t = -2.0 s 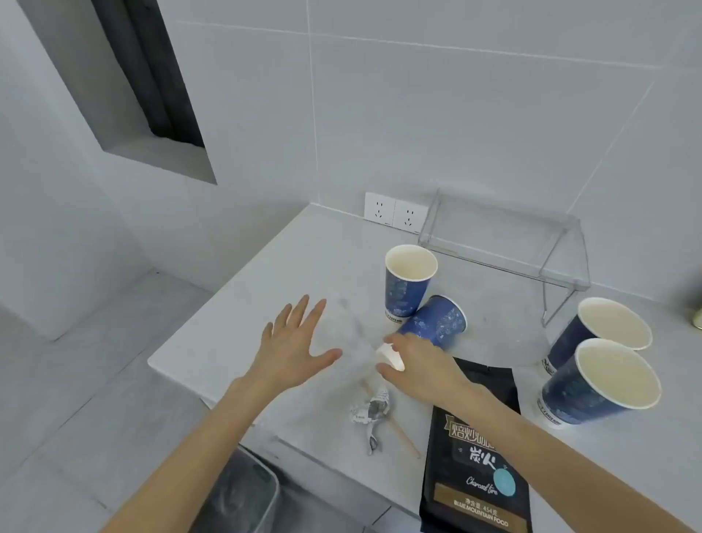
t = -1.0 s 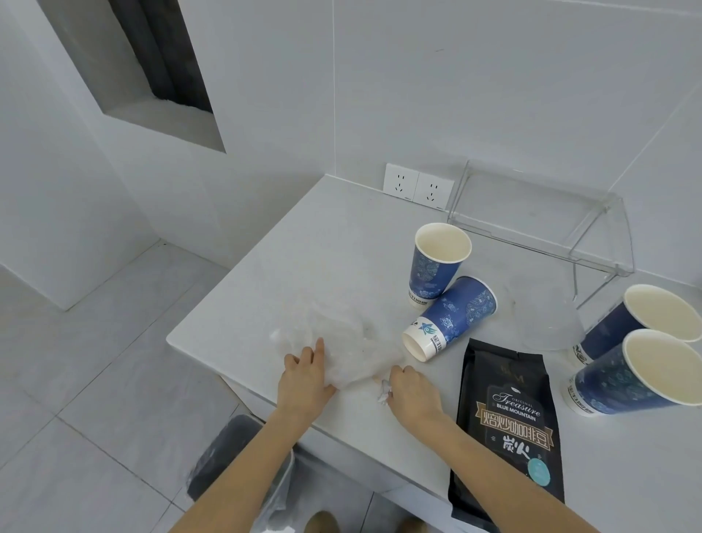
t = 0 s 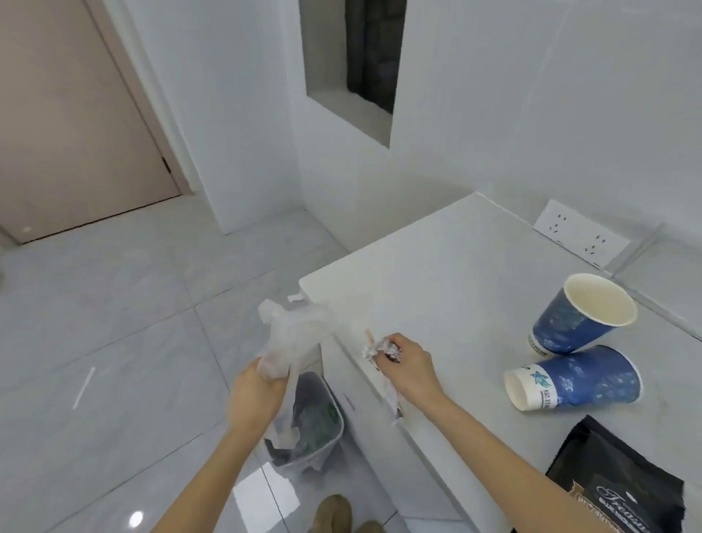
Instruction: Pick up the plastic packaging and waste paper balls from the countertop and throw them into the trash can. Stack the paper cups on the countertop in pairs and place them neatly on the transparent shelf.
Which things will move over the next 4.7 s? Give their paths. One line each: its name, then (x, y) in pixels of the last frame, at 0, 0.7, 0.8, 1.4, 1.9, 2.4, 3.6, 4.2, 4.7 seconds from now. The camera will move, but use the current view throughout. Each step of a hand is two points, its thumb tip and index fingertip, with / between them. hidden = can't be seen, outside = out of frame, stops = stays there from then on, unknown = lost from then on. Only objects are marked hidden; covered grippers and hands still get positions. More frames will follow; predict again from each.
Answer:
clear plastic bag: (291, 343) (225, 401) (236, 401) (275, 417) (294, 412) (294, 412) hidden hidden hidden
crumpled paper with wooden stick: (382, 354) (282, 383) (281, 386) (300, 402) hidden hidden hidden hidden hidden
left hand: (279, 361)/(278, 383) (233, 401)/(226, 413) (238, 400)/(231, 412) (277, 416)/(272, 427) (288, 422)/(275, 418) (261, 391)/(248, 374) (377, 227)/(362, 177) (556, 282)/(545, 227) (608, 325)/(606, 267)
right hand: (377, 353)/(375, 352) (282, 381)/(285, 383) (284, 383)/(288, 385) (300, 399)/(305, 401) (302, 410)/(311, 399) (274, 393)/(283, 372) (396, 246)/(409, 202) (600, 298)/(618, 254) (659, 346)/(675, 316)

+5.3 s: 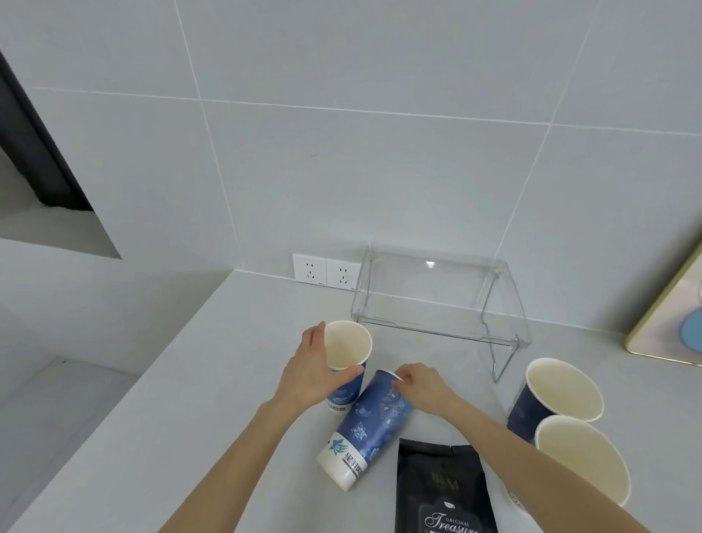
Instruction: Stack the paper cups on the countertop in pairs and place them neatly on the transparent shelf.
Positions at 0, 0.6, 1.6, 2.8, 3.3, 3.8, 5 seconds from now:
blue paper cup: (347, 363) (347, 374) (346, 395) (355, 362) (390, 263) (385, 234) (382, 237)
blue paper cup: (367, 426) (407, 316) (345, 341) (355, 317) (394, 209) (388, 188) (390, 199)
left hand: (360, 365)/(324, 319) (358, 381)/(332, 326) (360, 385)/(335, 335) (344, 336)/(339, 316) (380, 237)/(372, 216) (377, 209)/(372, 194) (456, 311)/(444, 253)
right hand: (398, 380)/(397, 383) (425, 262)/(414, 263) (378, 350)/(356, 346) (380, 333)/(375, 314) (416, 230)/(416, 206) (405, 205)/(406, 187) (497, 297)/(486, 261)

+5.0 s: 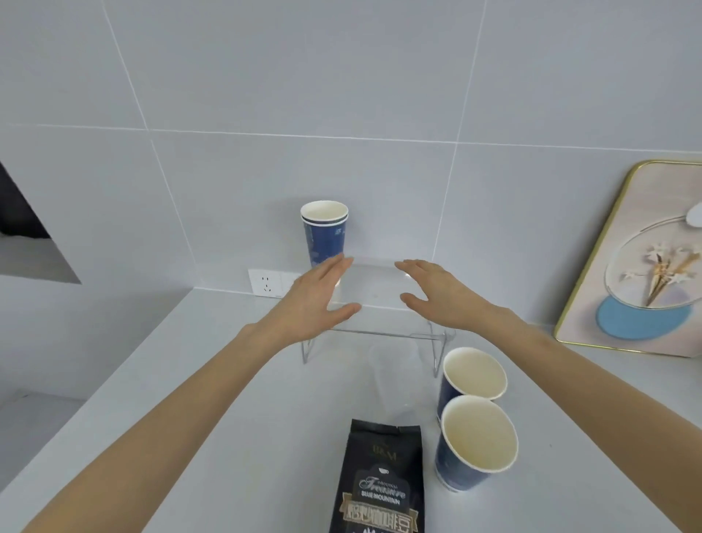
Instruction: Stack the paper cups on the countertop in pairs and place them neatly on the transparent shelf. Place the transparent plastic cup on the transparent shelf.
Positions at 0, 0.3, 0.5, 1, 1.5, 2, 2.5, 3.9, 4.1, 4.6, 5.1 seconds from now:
blue paper cup: (473, 444) (473, 444) (473, 444) (466, 438) (458, 446) (455, 460) (438, 405) (366, 250) stops
blue paper cup: (469, 377) (469, 377) (472, 375) (504, 405) (491, 364) (464, 415) (438, 347) (368, 215) stops
left hand: (364, 307)/(356, 257) (449, 438)/(425, 354) (487, 476)/(445, 381) (492, 460)/(456, 393) (477, 454)/(444, 393) (476, 453)/(440, 387) (445, 377)/(418, 329) (369, 263)/(354, 237) (368, 265)/(356, 238) (383, 319)/(378, 294) (407, 377)/(390, 360)
right hand: (406, 294)/(399, 263) (479, 353)/(457, 332) (512, 385)/(483, 366) (515, 381)/(504, 375) (533, 356)/(511, 347) (499, 452)/(481, 453) (471, 375)/(462, 371) (383, 225)/(377, 219) (380, 234)/(372, 216) (430, 298)/(439, 267) (432, 367)/(455, 353)

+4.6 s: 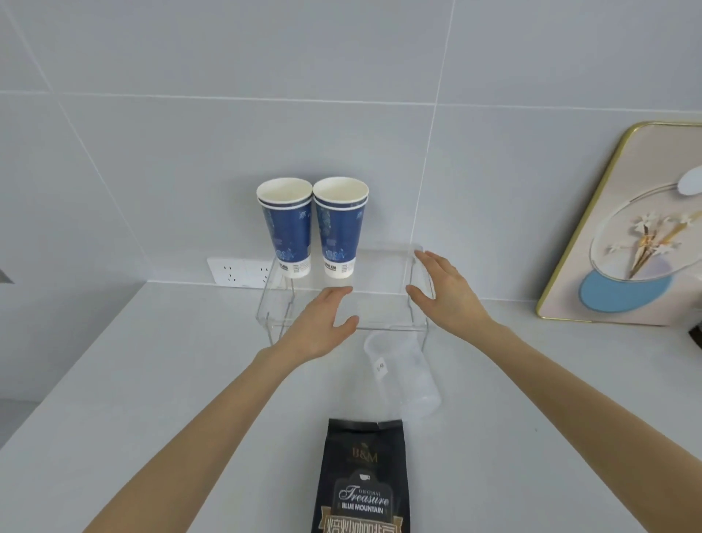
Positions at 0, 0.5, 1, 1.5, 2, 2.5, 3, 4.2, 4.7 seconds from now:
transparent plastic cup: (401, 373) (401, 373) (398, 375) (397, 394) (373, 406) (337, 330) (312, 274) (290, 267) (290, 267)
left hand: (358, 317)/(352, 286) (387, 376)/(369, 355) (395, 373)/(372, 363) (389, 386)/(370, 379) (359, 413)/(338, 381) (320, 351)/(300, 310) (302, 297)/(279, 266) (284, 330)/(262, 299) (335, 465)/(315, 429)
right hand: (410, 289)/(420, 252) (414, 361)/(438, 342) (403, 365)/(422, 357) (401, 371)/(421, 373) (371, 398)/(398, 376) (341, 353)/(364, 307) (316, 302)/(338, 266) (337, 329)/(349, 293) (387, 436)/(400, 413)

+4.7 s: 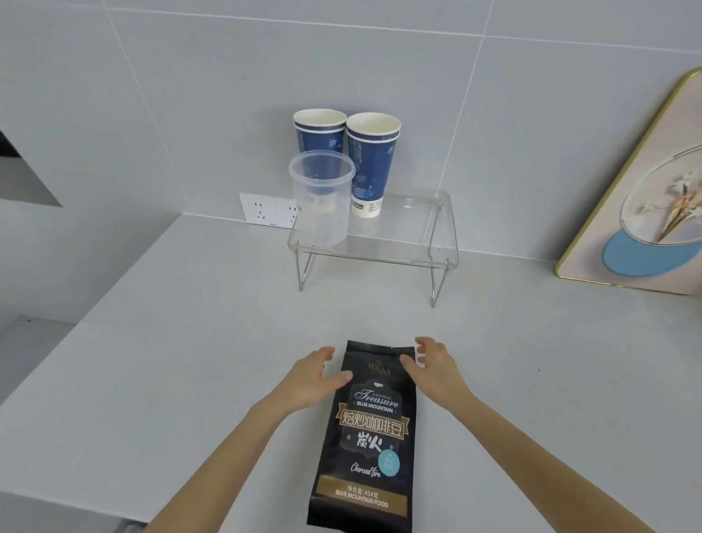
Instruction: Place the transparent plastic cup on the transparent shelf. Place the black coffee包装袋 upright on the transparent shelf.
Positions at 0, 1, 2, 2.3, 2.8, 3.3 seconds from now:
black coffee bag: (369, 434) (370, 382) (416, 170) (425, 149) (425, 154) (426, 162)
left hand: (353, 369)/(336, 343) (349, 349)/(348, 340) (392, 133)/(391, 128) (405, 112)/(402, 110) (404, 119)/(407, 125) (409, 130)/(409, 126)
right hand: (401, 354)/(414, 338) (406, 349)/(408, 362) (468, 132)/(461, 132) (468, 112)/(468, 110) (464, 123)/(463, 123) (465, 135)/(463, 133)

